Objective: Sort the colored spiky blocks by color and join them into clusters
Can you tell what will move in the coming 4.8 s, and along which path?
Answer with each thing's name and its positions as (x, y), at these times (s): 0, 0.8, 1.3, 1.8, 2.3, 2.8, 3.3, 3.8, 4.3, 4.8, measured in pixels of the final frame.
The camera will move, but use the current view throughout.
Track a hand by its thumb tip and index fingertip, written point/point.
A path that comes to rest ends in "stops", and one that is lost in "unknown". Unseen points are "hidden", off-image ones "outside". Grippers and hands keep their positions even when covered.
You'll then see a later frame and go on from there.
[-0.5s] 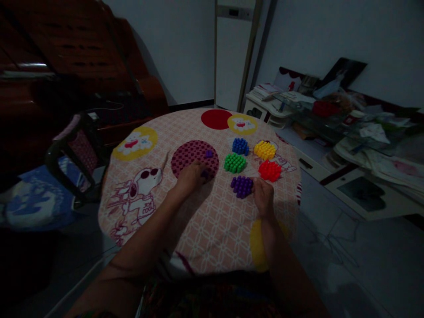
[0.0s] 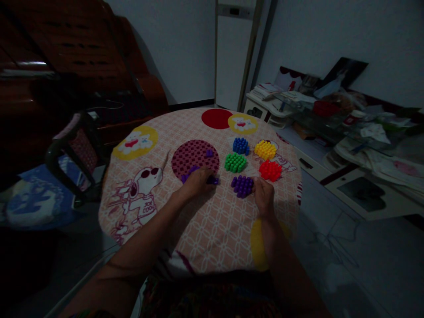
purple spiky block: (215, 181) (230, 185) (232, 185) hidden hidden hidden hidden hidden hidden hidden
purple spiky block: (193, 170) (193, 170) (193, 170) (197, 171) (208, 169) (230, 181) (230, 183) hidden hidden hidden
purple spiky block: (209, 154) (209, 154) (209, 154) (209, 154) (209, 154) (209, 154) (209, 154) (209, 154) (207, 154) (230, 180)
left hand: (212, 185)/(214, 180) (235, 199)/(231, 189) (234, 198)/(232, 189) (197, 174)/(198, 168) (210, 174)/(212, 166) (229, 189)/(234, 180) (227, 190)/(234, 181) (205, 156)/(205, 150) (209, 158)/(209, 155) (233, 183)/(234, 181)

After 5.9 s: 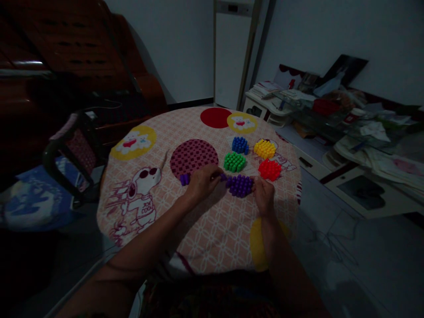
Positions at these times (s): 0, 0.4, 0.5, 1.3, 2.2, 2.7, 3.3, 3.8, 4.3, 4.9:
purple spiky block: (223, 178) (233, 173) (233, 175) hidden hidden hidden hidden hidden hidden hidden
purple spiky block: (185, 179) (185, 179) (185, 179) (185, 180) (223, 188) (227, 186) hidden hidden hidden hidden
purple block cluster: (240, 185) (240, 185) (240, 185) (240, 185) (240, 185) (240, 185) (240, 185) (220, 177) (203, 170) hidden
green block cluster: (235, 162) (235, 162) (235, 162) (235, 162) (235, 162) (235, 162) (235, 162) (235, 162) (213, 146) (207, 144)
red block cluster: (269, 170) (269, 170) (269, 170) (269, 170) (269, 170) (269, 170) (269, 170) (269, 170) (218, 164) (204, 171)
left hand: (218, 178)/(223, 175) (230, 173)/(234, 171) (233, 174)/(235, 173) (187, 175)/(182, 176) (222, 194)/(226, 188) (230, 195)/(226, 185) (223, 190)/(224, 183) (252, 195)/(258, 183) (203, 166)/(203, 151) (203, 165)/(199, 153)
right hand: (257, 178)/(249, 181) (257, 178)/(249, 181) (257, 178)/(249, 181) (257, 178)/(249, 183) (257, 179)/(249, 182) (256, 178)/(249, 182) (256, 178)/(249, 183) (285, 170)/(287, 166) (219, 156)/(221, 149) (268, 139)/(270, 138)

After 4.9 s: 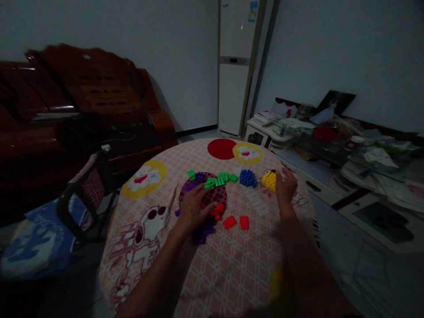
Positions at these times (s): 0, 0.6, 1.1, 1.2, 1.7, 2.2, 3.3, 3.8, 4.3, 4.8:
green block cluster: (217, 180) (207, 182) hidden hidden hidden hidden hidden hidden hidden hidden
red block cluster: (216, 211) (203, 210) hidden hidden hidden hidden hidden hidden hidden hidden
blue block cluster: (248, 178) (220, 190) (209, 191) hidden hidden hidden hidden hidden hidden hidden
yellow block cluster: (269, 181) (232, 190) (214, 203) (217, 204) hidden hidden hidden hidden hidden hidden
yellow spiky block: hidden (238, 166) (238, 166) (238, 166) (238, 166) (238, 166) (212, 182) stops
left hand: (214, 203)/(210, 189) (191, 196)/(187, 188) (192, 181)/(192, 176) (202, 182)/(201, 176) (221, 223)/(221, 206) (186, 183)/(186, 170) (179, 169)/(180, 166) (206, 179)/(207, 176) (206, 182)/(206, 178) (209, 172)/(209, 168)
right hand: (277, 172)/(278, 170) (222, 177)/(218, 173) (216, 184)/(211, 175) (241, 179)/(239, 173) (223, 187)/(218, 185) (225, 169)/(223, 167) (212, 176)/(208, 175) (212, 188)/(211, 188) (235, 170)/(236, 171) (228, 168)/(226, 167)

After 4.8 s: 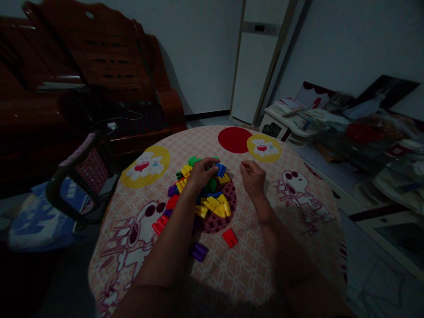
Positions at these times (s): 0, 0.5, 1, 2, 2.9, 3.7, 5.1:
blue spiky block: (221, 170) (230, 165) (257, 164) hidden (254, 166) stops
blue spiky block: hidden hidden hidden hidden (230, 170) (262, 173) (255, 173)
left hand: (219, 168)/(219, 163) (220, 164)/(220, 167) (206, 161)/(206, 160) (201, 174)/(198, 166) (228, 175)/(231, 173) (223, 172)/(224, 169) (202, 170)/(204, 166)
right hand: (242, 166)/(239, 163) (234, 168)/(232, 165) (258, 166)/(258, 167) (253, 164)/(250, 170) (231, 172)/(232, 171) (262, 170)/(262, 166) (259, 176)/(258, 169)

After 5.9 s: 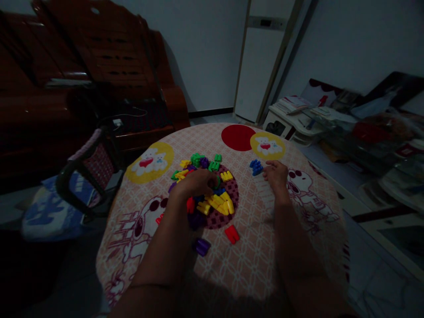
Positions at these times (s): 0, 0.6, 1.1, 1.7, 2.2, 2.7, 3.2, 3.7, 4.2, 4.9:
blue spiky block: hidden (235, 172) (252, 167) (252, 168) hidden hidden hidden hidden hidden hidden
left hand: (209, 192)/(216, 190) (233, 167)/(234, 165) (251, 163)/(249, 162) (243, 166)/(244, 160) (224, 199)/(227, 192) (201, 199)/(209, 191) (208, 202)/(214, 196) (204, 192)/(213, 185) (204, 185)/(209, 177) (196, 181)/(199, 176)

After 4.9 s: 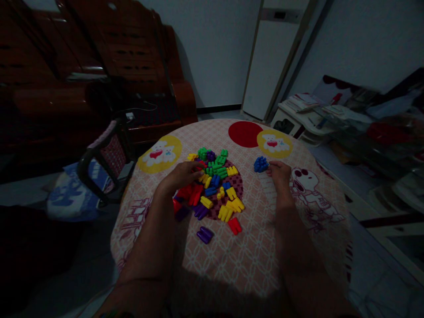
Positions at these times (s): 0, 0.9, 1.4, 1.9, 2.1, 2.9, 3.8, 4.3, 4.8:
blue spiky block: hidden hidden hidden (206, 171) (225, 173) (254, 158) (254, 161) stops
left hand: (203, 174)/(205, 170) (207, 186)/(206, 182) (196, 181)/(198, 180) (205, 168)/(210, 166) (226, 171)/(227, 168) (252, 159)/(254, 155) (251, 162)/(253, 157) (218, 170)/(220, 170) (222, 183)/(227, 179)

